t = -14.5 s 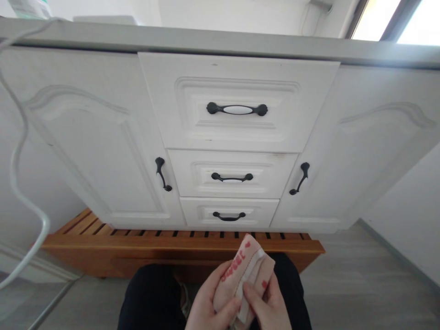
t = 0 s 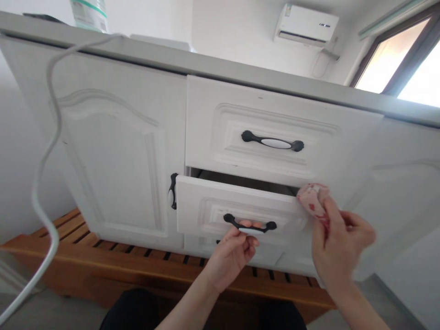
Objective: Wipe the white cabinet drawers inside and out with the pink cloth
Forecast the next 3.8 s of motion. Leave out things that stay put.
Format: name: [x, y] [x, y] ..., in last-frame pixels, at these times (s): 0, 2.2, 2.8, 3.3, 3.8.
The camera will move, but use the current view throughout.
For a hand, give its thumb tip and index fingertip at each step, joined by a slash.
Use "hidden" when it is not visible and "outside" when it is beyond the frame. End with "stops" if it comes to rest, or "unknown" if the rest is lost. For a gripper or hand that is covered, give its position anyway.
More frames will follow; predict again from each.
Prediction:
pink cloth with red print: [313, 202] [186, 198] [227, 230] [289, 208] [277, 232]
white drawer with black handle: [247, 218] [247, 203] stops
right hand: [314, 216]/[322, 197] [193, 205]/[176, 198] [231, 231]/[224, 230] [285, 211]/[278, 208] [276, 232]/[271, 230]

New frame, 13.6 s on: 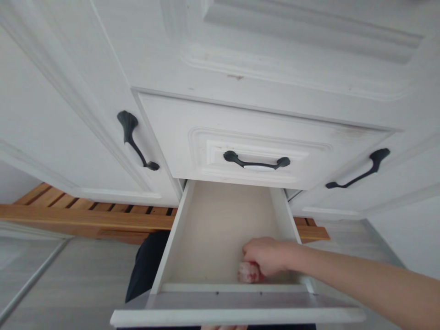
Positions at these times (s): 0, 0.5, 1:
pink cloth with red print: [250, 271] [260, 268] [136, 269]
right hand: [262, 273]/[255, 272] [261, 278]/[257, 273] [146, 293]/[136, 278]

